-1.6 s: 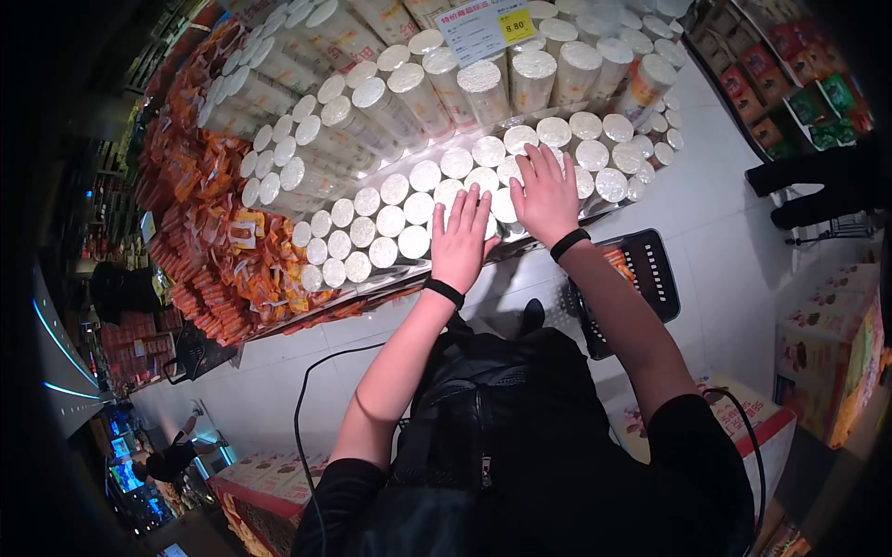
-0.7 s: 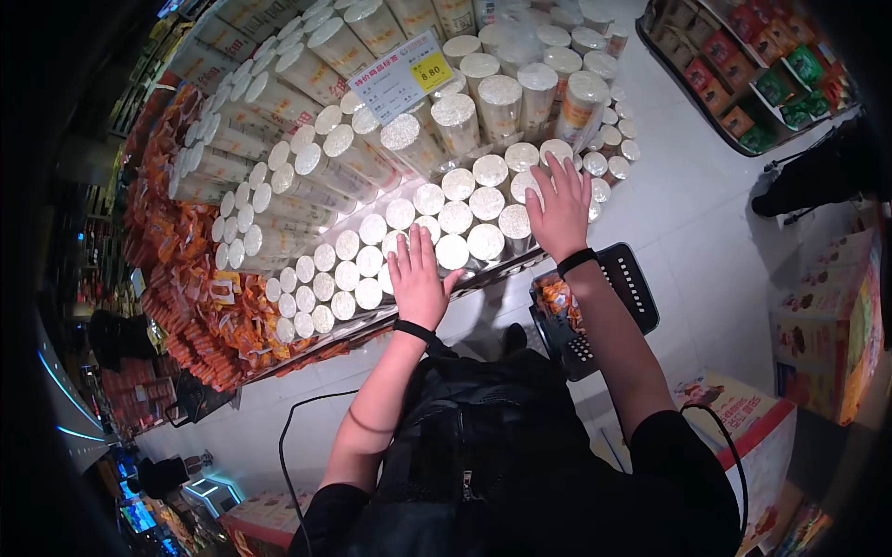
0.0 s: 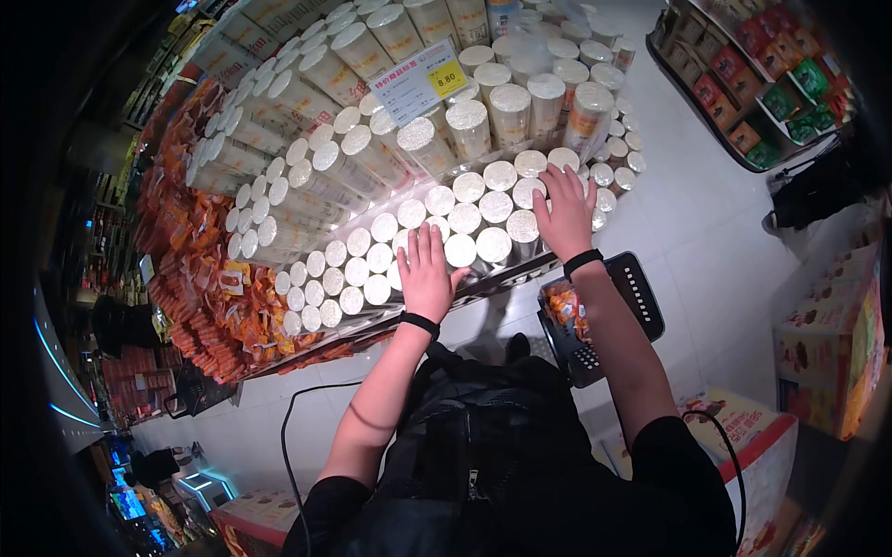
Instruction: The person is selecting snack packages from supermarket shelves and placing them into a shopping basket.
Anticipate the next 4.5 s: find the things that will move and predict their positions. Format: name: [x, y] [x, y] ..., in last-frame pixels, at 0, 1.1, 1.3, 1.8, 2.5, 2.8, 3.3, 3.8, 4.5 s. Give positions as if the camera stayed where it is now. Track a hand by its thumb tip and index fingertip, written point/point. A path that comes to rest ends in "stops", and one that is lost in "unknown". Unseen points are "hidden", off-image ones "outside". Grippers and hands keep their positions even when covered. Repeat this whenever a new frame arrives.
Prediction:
left hand: [467, 270]/[432, 228] [444, 298]/[422, 259] [413, 337]/[394, 305] [308, 349]/[297, 336] [280, 308]/[276, 297] [287, 309]/[284, 296] stops
right hand: [537, 195]/[544, 177] [512, 223]/[523, 197] [500, 240]/[506, 215] [399, 290]/[394, 275] [305, 304]/[298, 294] [307, 302]/[299, 291] [307, 303]/[298, 291] [300, 304]/[295, 294] [305, 315]/[296, 306]

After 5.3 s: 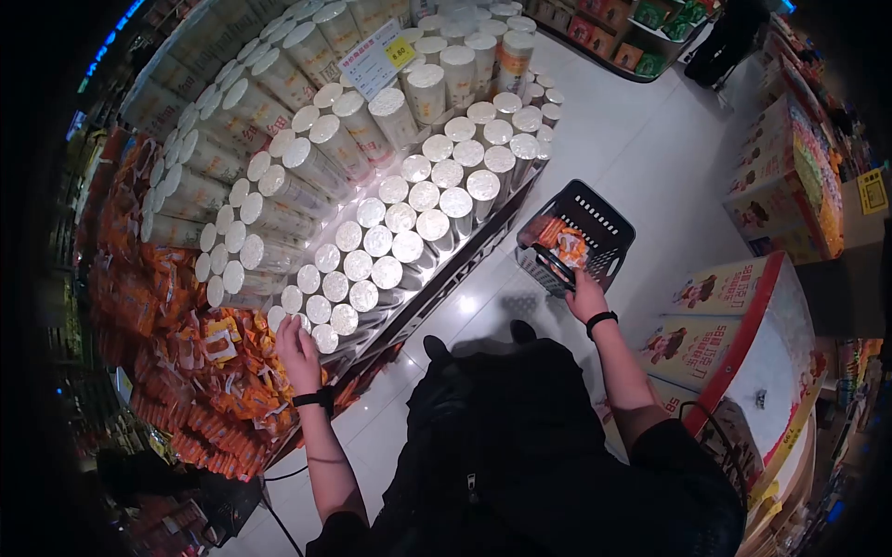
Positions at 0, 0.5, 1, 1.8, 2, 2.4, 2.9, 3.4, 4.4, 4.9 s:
black wheeled shopping basket: [578, 240] [582, 240] [580, 243] [507, 274] stops
white cylindrical noodle pack: [280, 256] [280, 256] [280, 256] [280, 256] [280, 256] [275, 252] [275, 222] [336, 172] [347, 163] [336, 158]
left hand: [302, 333]/[296, 319] [388, 354]/[369, 339] [392, 379]/[379, 368] [223, 315]/[207, 311] [220, 306]/[192, 302] [232, 296]/[203, 304] [226, 297]/[196, 303] [240, 341]/[224, 331] [242, 360]/[236, 351] [244, 354]/[237, 345]
right hand: [572, 291]/[575, 273] [577, 292]/[579, 285] [573, 291]/[571, 282] [472, 238]/[471, 219] [334, 255]/[324, 239] [256, 280]/[258, 234] [252, 236]/[257, 188] [319, 177]/[345, 131] [338, 155]/[350, 117] [343, 155]/[340, 135]

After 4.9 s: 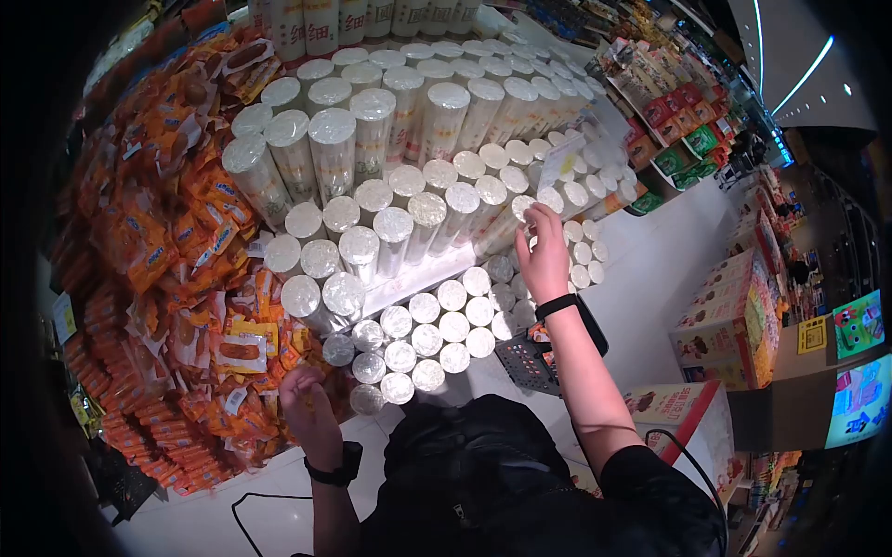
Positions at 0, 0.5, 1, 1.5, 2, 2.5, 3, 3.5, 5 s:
black wheeled shopping basket: [546, 348] [546, 348] [546, 348] [546, 348] [546, 348] [546, 348] [546, 348] [546, 348] [584, 347]
white cylindrical noodle pack: [343, 302] [343, 302] [368, 294] [466, 241] [478, 241] stops
white cylindrical noodle pack: [309, 308] [309, 308] [309, 308] [309, 308] [309, 308] [309, 308] [305, 307] [379, 296] [458, 255]
left hand: [314, 385]/[307, 370] [335, 410]/[327, 393] [317, 438]/[313, 423] [319, 407]/[316, 392] [327, 408]/[323, 393] [323, 433]/[313, 419] [324, 458]/[320, 447] [349, 448]/[337, 431] [507, 407]/[502, 392]
right hand: [521, 232]/[529, 215] [391, 307]/[396, 276] [353, 311]/[375, 269] [462, 242]/[497, 223] [488, 233]/[501, 216] [313, 327]/[306, 290] [298, 340]/[285, 303] [378, 312]/[368, 279] [574, 377]/[583, 360]

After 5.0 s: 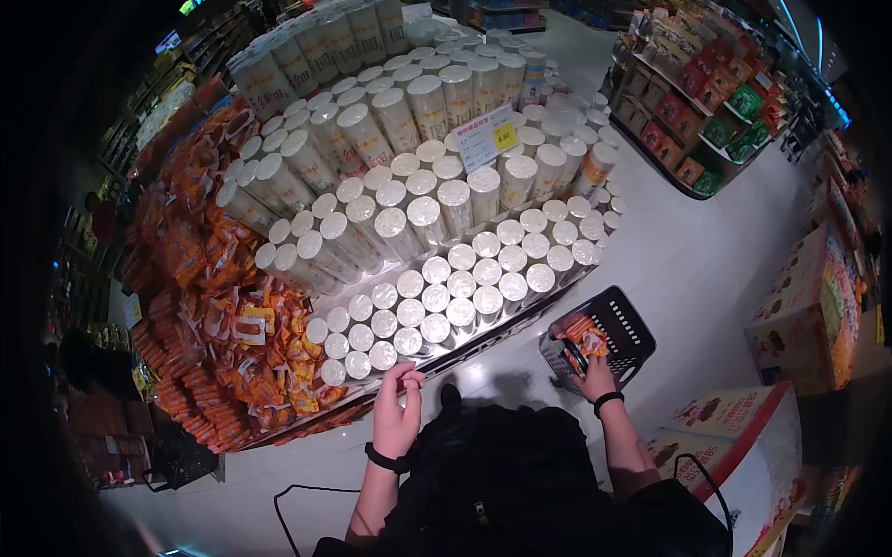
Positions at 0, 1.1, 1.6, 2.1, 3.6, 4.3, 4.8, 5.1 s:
black wheeled shopping basket: [601, 343] [625, 347] [622, 348] [597, 370] [521, 408] [538, 380] [509, 391] [508, 399]
left hand: [415, 383]/[412, 368] [490, 542]/[475, 542] [471, 522]/[468, 517] [436, 524]/[435, 518] [395, 525]/[396, 521] [411, 524]/[410, 521] [437, 546]/[434, 543] [436, 545]/[433, 540]
right hand: [579, 376]/[591, 356] [591, 389]/[588, 386] [588, 387]/[587, 385] [564, 408]/[566, 404] [516, 435]/[519, 428] [500, 415]/[502, 404] [488, 417]/[490, 411] [499, 409]/[502, 410]

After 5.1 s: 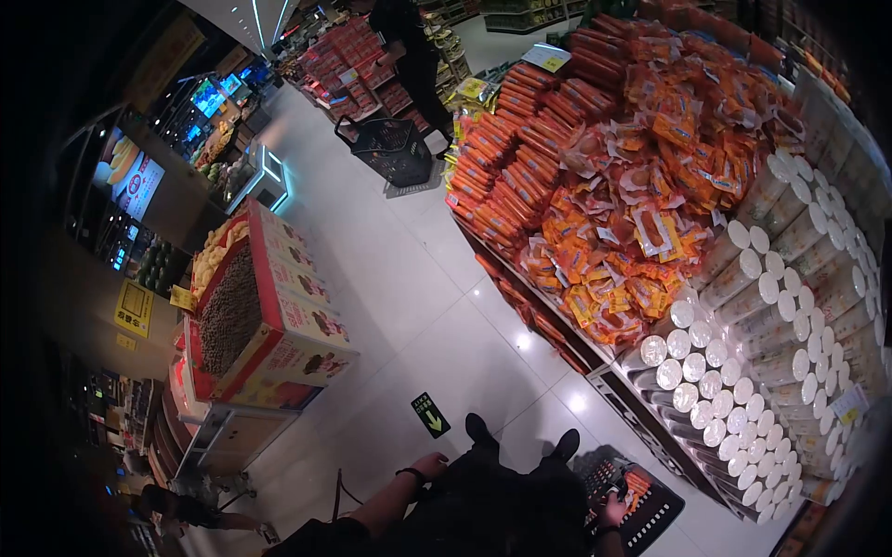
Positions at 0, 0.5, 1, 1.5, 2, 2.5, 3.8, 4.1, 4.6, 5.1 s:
black wheeled shopping basket: [630, 499] [598, 495] [546, 461] [522, 419] [511, 398] [463, 333] [368, 304] [361, 300] [351, 255] [352, 206]
left hand: [444, 467]/[447, 460] [398, 433]/[403, 436] [375, 439]/[377, 445] [360, 370]/[364, 372] [370, 300]/[374, 302] [378, 246]/[381, 248] [307, 264]/[309, 265] [314, 270]/[316, 270] [309, 259]/[314, 261] [315, 222]/[321, 222]
right hand: [613, 490]/[610, 491] [590, 498]/[594, 501] [537, 460]/[539, 469] [509, 414]/[510, 422] [475, 374]/[474, 382] [432, 317]/[435, 331] [346, 352]/[351, 352] [354, 350]/[358, 349] [358, 288]/[361, 290] [347, 237]/[348, 237]

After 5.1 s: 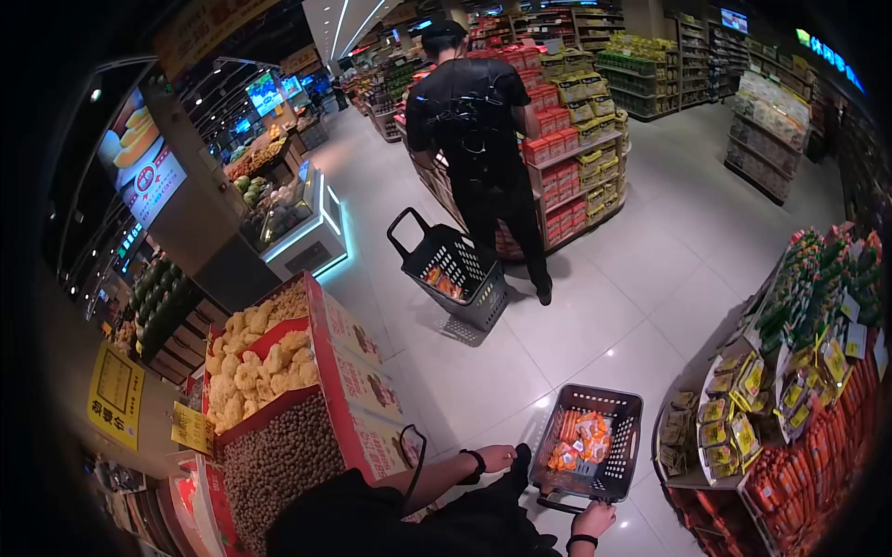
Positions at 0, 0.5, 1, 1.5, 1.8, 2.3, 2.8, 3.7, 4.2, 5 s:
black wheeled shopping basket: [587, 444] [627, 376] [682, 335] [705, 297] [712, 268] [725, 242] [746, 234] [761, 204] [777, 203] [799, 212]
left hand: [511, 461]/[515, 455] [480, 418]/[482, 416] [571, 362]/[573, 361] [677, 331]/[674, 313] [695, 294]/[687, 291] [710, 256]/[705, 255] [719, 233]/[717, 231] [747, 206]/[746, 207] [761, 199]/[759, 199] [781, 194]/[779, 193]
right hand: [591, 511]/[591, 509] [623, 429]/[621, 430] [663, 372]/[660, 373] [690, 330]/[687, 331] [702, 300]/[704, 299] [714, 268]/[714, 269] [729, 241]/[728, 241] [753, 228]/[755, 235] [759, 227]/[757, 233] [779, 220]/[777, 225]

